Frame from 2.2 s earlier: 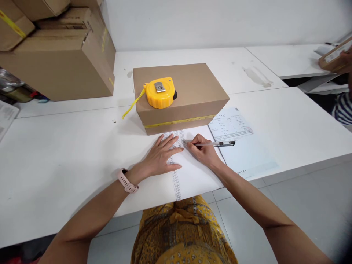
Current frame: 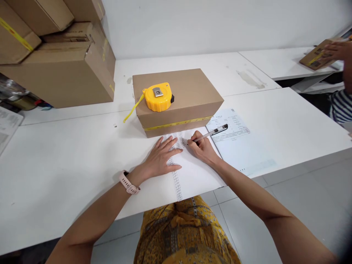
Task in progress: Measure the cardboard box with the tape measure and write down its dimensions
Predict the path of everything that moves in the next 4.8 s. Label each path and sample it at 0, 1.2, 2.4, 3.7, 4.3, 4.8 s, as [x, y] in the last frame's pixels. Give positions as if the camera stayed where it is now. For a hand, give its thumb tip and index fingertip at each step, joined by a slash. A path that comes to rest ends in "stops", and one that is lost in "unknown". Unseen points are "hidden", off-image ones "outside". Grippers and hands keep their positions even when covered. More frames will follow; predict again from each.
yellow tape measure: [158, 97] [158, 97] [158, 97] [156, 95] [166, 121] [135, 105]
black and clear pen: [208, 135] [207, 135] [209, 135] [199, 155] stops
right hand: [187, 141]/[193, 143] [188, 143]/[193, 144] [189, 143]/[194, 144] [208, 140]/[199, 134] [203, 119]/[203, 124] [217, 80]/[222, 85]

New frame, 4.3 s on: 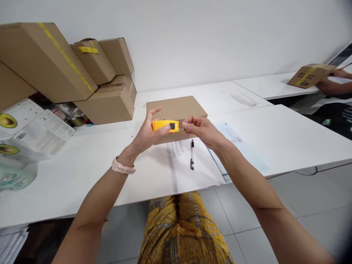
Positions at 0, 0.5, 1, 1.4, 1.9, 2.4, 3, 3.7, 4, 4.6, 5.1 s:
yellow tape measure: [166, 127] [148, 119] [134, 113] [135, 114] [134, 118] [132, 115] [169, 170] [179, 142] [181, 143] [146, 143] [141, 121]
right hand: [182, 121]/[186, 127] [204, 102]/[208, 105] [193, 103]/[196, 107] [193, 104]/[197, 108] [193, 104]/[198, 108] [194, 104]/[199, 108] [176, 89]/[179, 96] [171, 92]/[172, 99] [171, 98]/[171, 104] [210, 93]/[204, 96] [192, 90]/[193, 96]

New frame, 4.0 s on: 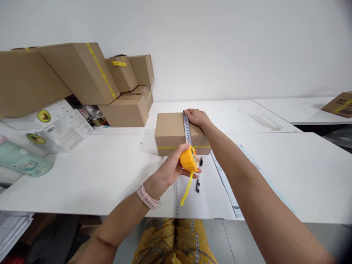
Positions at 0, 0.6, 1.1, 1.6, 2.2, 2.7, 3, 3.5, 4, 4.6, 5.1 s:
yellow tape measure: [189, 159] [154, 154] [151, 131] [183, 176] [180, 177] [182, 176] [183, 174] [168, 189] [168, 203] [170, 213] [164, 126]
cardboard box with yellow tape stripe: [180, 133] [180, 133] [187, 128] [185, 122] [185, 123] [184, 122] [185, 121] [185, 127] [183, 129] stops
left hand: [190, 142]/[195, 152] [161, 150]/[156, 147] [156, 123]/[154, 124] [190, 171]/[185, 168] [182, 170]/[182, 167] [188, 174]/[185, 168] [188, 173]/[186, 167] [171, 188]/[173, 174] [172, 208]/[176, 188] [174, 232]/[167, 182] [169, 137]/[166, 118]
right hand: [185, 111]/[185, 117] [227, 111]/[221, 114] [208, 106]/[208, 113] [202, 106]/[193, 98] [200, 108]/[189, 104] [188, 102]/[188, 107] [188, 102]/[188, 107] [185, 110]/[187, 113] [198, 137]/[192, 132] [201, 185]/[199, 180] [199, 172]/[201, 165]

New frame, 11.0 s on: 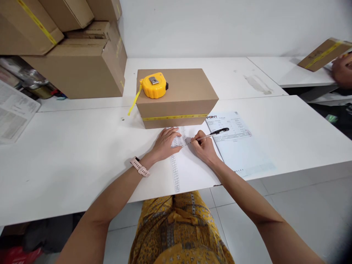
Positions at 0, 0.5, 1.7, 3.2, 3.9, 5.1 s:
yellow tape measure: [155, 85] [155, 85] [173, 119] [117, 82] [116, 85] [109, 89]
black and clear pen: [210, 135] [221, 137] [202, 155] [213, 163] stops
left hand: [179, 147]/[181, 139] [179, 147]/[181, 139] [185, 131]/[178, 110] [122, 74]/[113, 73] [118, 72]/[113, 74] [117, 86]/[113, 81]
right hand: [193, 140]/[197, 143] [199, 135]/[202, 138] [205, 135]/[198, 132] [214, 73]/[216, 79] [201, 84]/[201, 82] [203, 81]/[206, 79]

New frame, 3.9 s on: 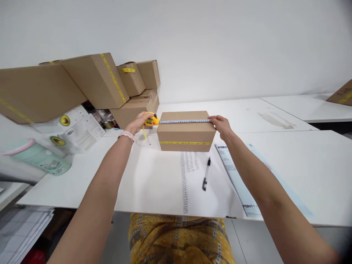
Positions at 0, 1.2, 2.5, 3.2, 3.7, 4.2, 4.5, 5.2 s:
yellow tape measure: [151, 121] [148, 124] [194, 156] [152, 140] [182, 169] [183, 172] [188, 171] [177, 187]
cardboard box with yellow tape stripe: [186, 131] [186, 131] [186, 131] [187, 134] [186, 124] [185, 123] [185, 124] [185, 133]
left hand: [154, 115]/[151, 115] [154, 123]/[152, 120] [197, 140]/[199, 148] [155, 132]/[155, 133] [189, 163]/[187, 160] [189, 167]/[187, 162] [196, 169]/[191, 162] [183, 188]/[180, 173]
right hand: [209, 121]/[209, 119] [210, 119]/[212, 118] [189, 108]/[190, 111] [204, 115]/[203, 118] [200, 105]/[194, 103] [195, 109]/[188, 106] [196, 108]/[188, 106] [189, 121]/[191, 116]

